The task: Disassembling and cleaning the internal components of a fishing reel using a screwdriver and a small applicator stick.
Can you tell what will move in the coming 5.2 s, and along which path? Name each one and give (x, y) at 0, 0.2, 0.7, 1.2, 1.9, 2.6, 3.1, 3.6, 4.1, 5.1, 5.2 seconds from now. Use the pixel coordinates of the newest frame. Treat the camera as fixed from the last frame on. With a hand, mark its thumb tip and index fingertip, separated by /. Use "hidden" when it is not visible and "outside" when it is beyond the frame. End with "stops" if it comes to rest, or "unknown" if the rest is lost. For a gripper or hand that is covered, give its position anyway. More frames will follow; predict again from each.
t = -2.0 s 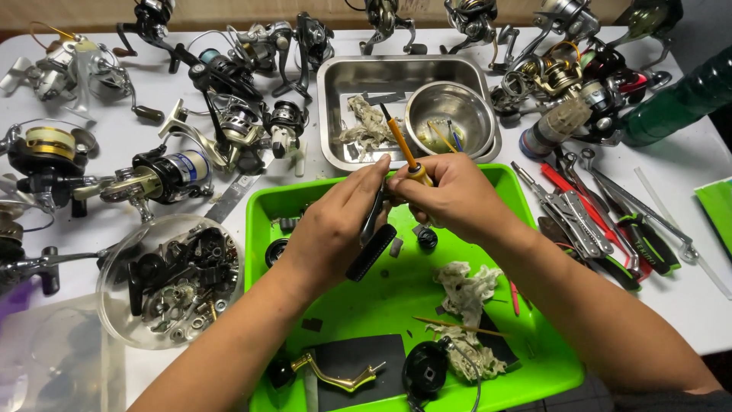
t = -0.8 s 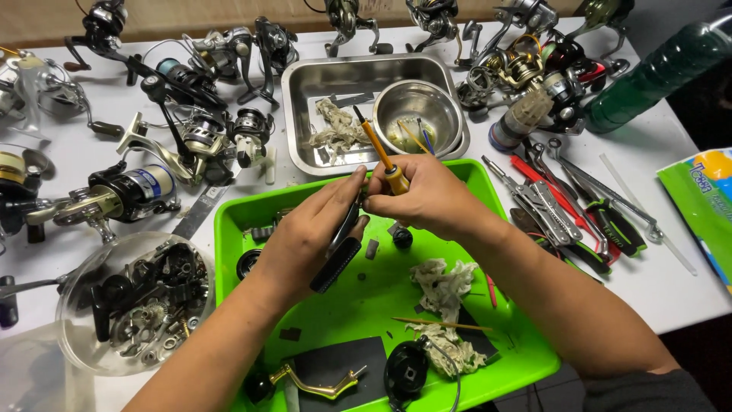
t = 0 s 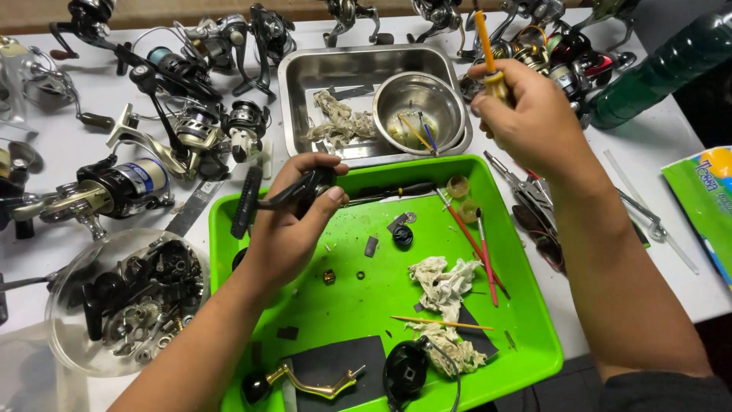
black fishing reel body: (307, 187) (302, 180) (303, 181) (310, 183) (320, 201) (321, 198) (323, 194) (323, 190) stops
yellow and orange screwdriver: (493, 78) (474, 136) (407, 224) (409, 226) (407, 229) (405, 225) stops
left hand: (339, 193)/(338, 166) (322, 182)/(323, 158) (318, 180)/(326, 157) (327, 185)/(335, 163) (345, 201)/(352, 176) (341, 197)/(347, 166) (344, 192)/(347, 161) stops
right hand: (479, 100)/(470, 82) (459, 161)/(460, 116) (412, 248)/(401, 214) (411, 247)/(401, 213) (409, 246)/(399, 222) (403, 231)/(395, 213) (406, 231)/(396, 213) (408, 228)/(398, 216) (412, 239)/(411, 199) (411, 241)/(398, 199) (417, 234)/(396, 206)

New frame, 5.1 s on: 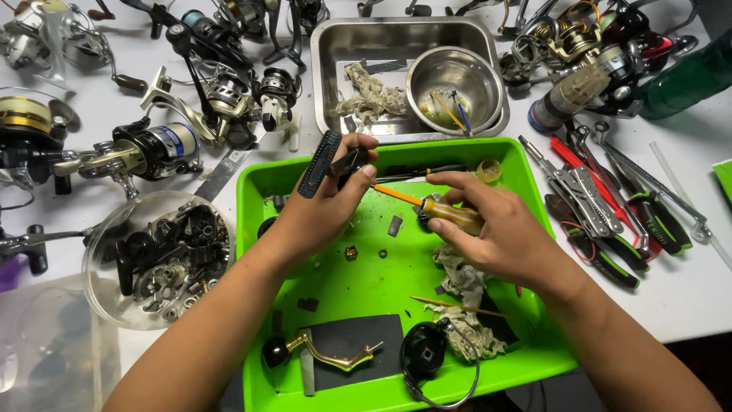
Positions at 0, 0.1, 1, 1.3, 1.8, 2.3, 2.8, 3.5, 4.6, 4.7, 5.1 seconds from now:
yellow and orange screwdriver: (428, 206) (428, 207) (426, 207) (424, 206) (422, 211) (423, 212) (423, 210) (451, 198) (401, 182) (401, 182) (392, 190)
left hand: (372, 170)/(376, 144) (373, 168)/(376, 143) (371, 175)/(377, 149) (371, 174)/(376, 148) (370, 174)/(376, 148) (369, 175)/(375, 147) (370, 177)/(376, 151) (351, 152)/(361, 135) stops
right hand: (437, 225)/(427, 180) (444, 218)/(424, 188) (438, 222)/(425, 191) (444, 222)/(423, 200) (432, 227)/(416, 197) (436, 225)/(414, 197) (451, 221)/(422, 203) (417, 203)/(413, 193) (363, 178)/(370, 175) (367, 176)/(371, 178) (372, 181)/(367, 179)

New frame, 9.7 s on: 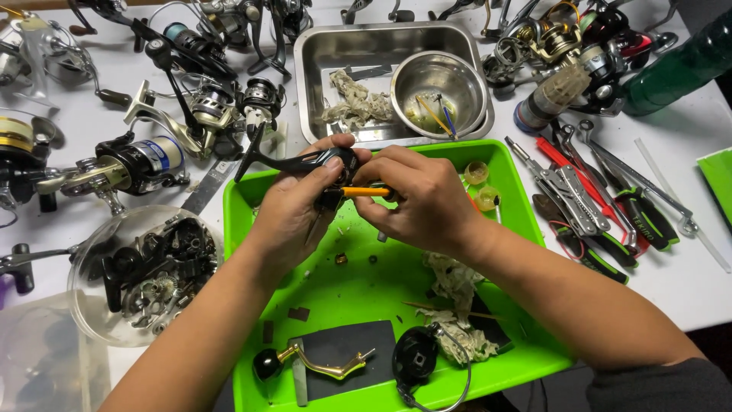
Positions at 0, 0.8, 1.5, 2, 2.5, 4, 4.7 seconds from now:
black fishing reel body: (329, 165) (330, 165) (330, 165) (331, 167) (331, 171) (363, 201) (368, 216)
yellow and orange screwdriver: (390, 193) (393, 193) (393, 198) (486, 89) (549, 73) (537, 215) (537, 215)
left hand: (336, 162)/(348, 139) (333, 162)/(346, 140) (332, 158)/(350, 137) (336, 159)/(346, 135) (335, 164)/(343, 146) (351, 177)/(387, 161) (367, 185)/(389, 193)
right hand: (354, 185)/(354, 183) (356, 182)/(348, 181) (356, 183)/(350, 181) (445, 93)/(446, 93) (540, 91)/(542, 53) (380, 232)/(380, 188) (381, 236)/(365, 208)

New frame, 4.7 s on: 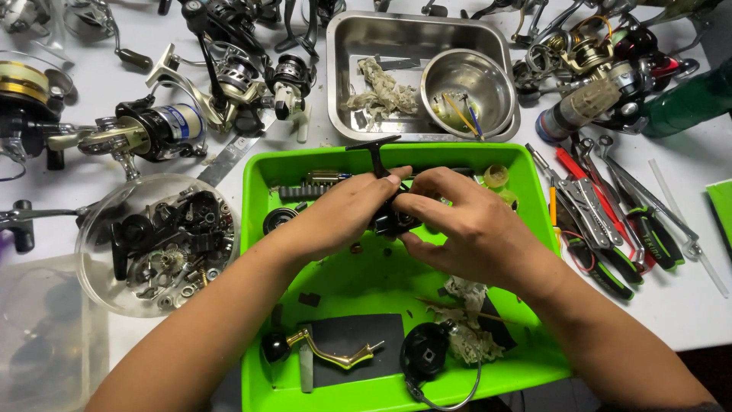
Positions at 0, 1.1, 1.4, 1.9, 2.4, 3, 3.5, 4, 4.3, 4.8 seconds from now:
black fishing reel body: (391, 209) (406, 167) (397, 159) (396, 160) (394, 158) (404, 166) (413, 162) (409, 172) (407, 175) (404, 180)
left hand: (397, 178)/(412, 188) (403, 179)/(405, 156) (394, 169)/(390, 150) (392, 170)/(388, 135) (388, 169)/(399, 127) (394, 165)/(389, 131) (409, 174)/(406, 126) (410, 192)/(417, 138) (400, 201)/(414, 133) (397, 203)/(421, 138)
right hand: (404, 231)/(393, 200) (615, 155)/(629, 125) (600, 221)/(590, 208) (544, 246)/(535, 228) (453, 217)/(469, 140) (423, 186)/(413, 137) (434, 181)/(430, 135) (421, 185)/(421, 142) (423, 187)/(420, 145) (409, 190)/(413, 155)

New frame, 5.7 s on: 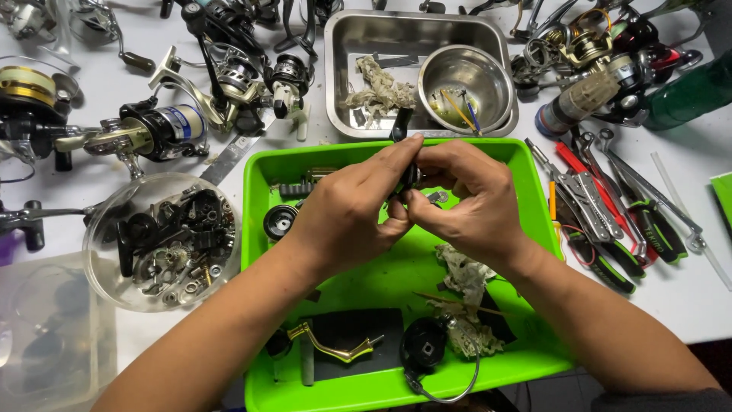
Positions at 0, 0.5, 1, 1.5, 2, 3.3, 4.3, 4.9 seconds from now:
black fishing reel body: (406, 177) (408, 171) (408, 167) (400, 159) (399, 165) (404, 177) (400, 166) (392, 158)
yellow and orange screwdriver: (554, 221) (554, 221) (554, 221) (554, 221) (550, 215) (537, 159) (546, 133) (481, 202)
left hand: (402, 193)/(422, 140) (395, 189)/(422, 134) (416, 204)/(414, 114) (417, 201)/(404, 127) (410, 205)/(403, 128) (400, 202)/(413, 143) (421, 208)/(408, 135) (414, 192)/(398, 139)
right hand: (403, 188)/(410, 155) (415, 182)/(420, 147) (425, 188)/(428, 146) (618, 135)/(626, 90) (573, 230)/(551, 215) (543, 159)/(538, 155) (492, 149)/(508, 132) (444, 195)/(456, 186)

